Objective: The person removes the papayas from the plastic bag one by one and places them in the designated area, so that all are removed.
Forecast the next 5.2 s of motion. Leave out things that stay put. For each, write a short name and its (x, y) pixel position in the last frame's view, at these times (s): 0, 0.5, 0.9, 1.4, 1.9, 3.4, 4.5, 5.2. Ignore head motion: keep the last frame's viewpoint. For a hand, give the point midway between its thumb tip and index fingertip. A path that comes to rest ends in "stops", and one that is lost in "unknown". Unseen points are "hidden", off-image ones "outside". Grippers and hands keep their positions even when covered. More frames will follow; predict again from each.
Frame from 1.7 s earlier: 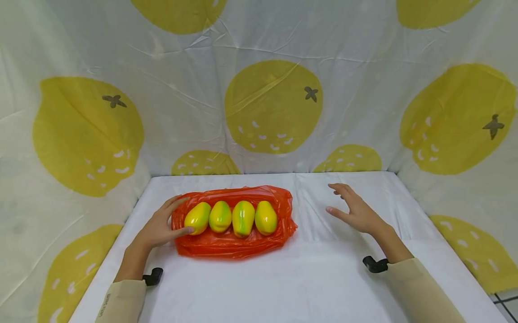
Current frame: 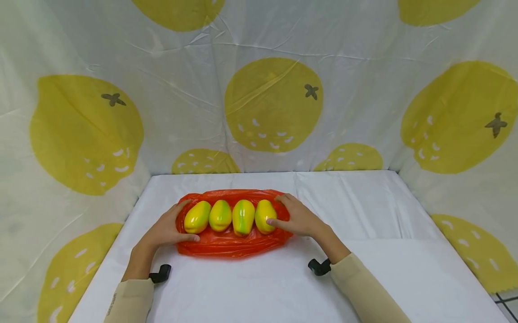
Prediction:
yellow papaya: (265, 216) (265, 216) (267, 215) (269, 214) (272, 208) (299, 199) (309, 209) (309, 213)
right hand: (265, 212) (263, 217) (261, 216) (262, 215) (265, 209) (294, 200) (304, 212) (304, 215)

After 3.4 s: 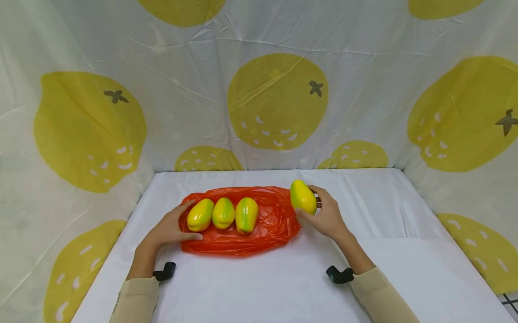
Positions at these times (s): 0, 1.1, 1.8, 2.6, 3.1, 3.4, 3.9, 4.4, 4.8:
yellow papaya: (303, 198) (313, 209) (313, 213) stops
right hand: (298, 198) (308, 211) (307, 214) (309, 208) (311, 206) (312, 204) (310, 200) (302, 199) (290, 197)

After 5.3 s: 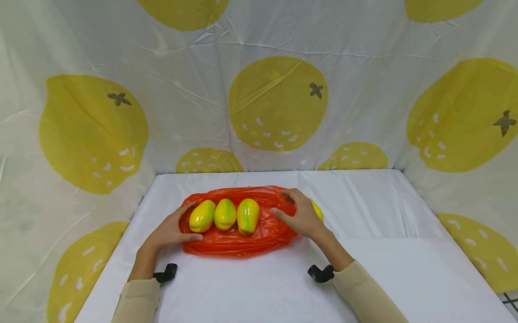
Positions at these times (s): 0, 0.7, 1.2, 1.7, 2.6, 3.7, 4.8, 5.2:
yellow papaya with green stripe: (248, 216) (248, 216) (248, 216) (247, 215) (253, 211) (272, 202) (299, 197) (309, 197)
right hand: (270, 202) (251, 208) (244, 211) (241, 213) (247, 210) (266, 200) (294, 195) (304, 195)

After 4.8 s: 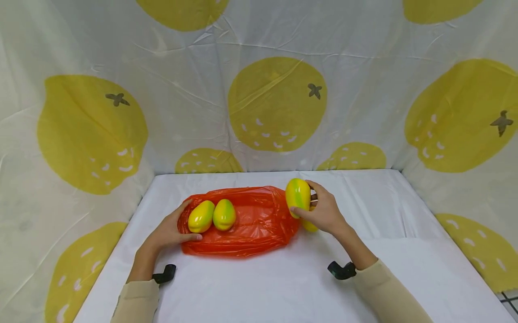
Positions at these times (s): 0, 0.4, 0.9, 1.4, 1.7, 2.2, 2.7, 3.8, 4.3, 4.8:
yellow papaya with green stripe: (298, 197) (308, 197) (321, 198) (333, 201) (336, 204) (336, 208) (333, 210) stops
right hand: (293, 195) (303, 196) (316, 196) (329, 198) (332, 201) (332, 204) (330, 207) (330, 205) (332, 202) (334, 200)

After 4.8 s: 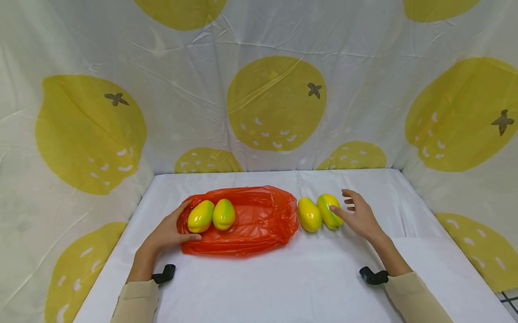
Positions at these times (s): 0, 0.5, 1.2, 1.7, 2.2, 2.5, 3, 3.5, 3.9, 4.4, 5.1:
right hand: (333, 199) (328, 195) (310, 191) (292, 190) (277, 190) (269, 192) (257, 196) (245, 201) (235, 209) (227, 212) (220, 213)

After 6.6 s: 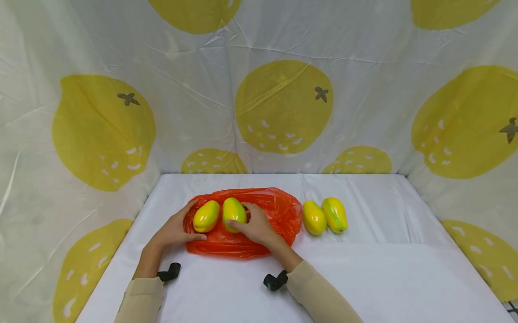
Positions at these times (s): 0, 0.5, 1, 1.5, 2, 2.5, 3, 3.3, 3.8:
yellow-green papaya: (234, 214) (242, 210) (252, 206) (269, 202) (283, 199) (299, 196) (316, 195) (323, 196) (338, 197)
right hand: (227, 213) (235, 210) (246, 205) (264, 200) (278, 197) (294, 194) (311, 194) (319, 195) (335, 195)

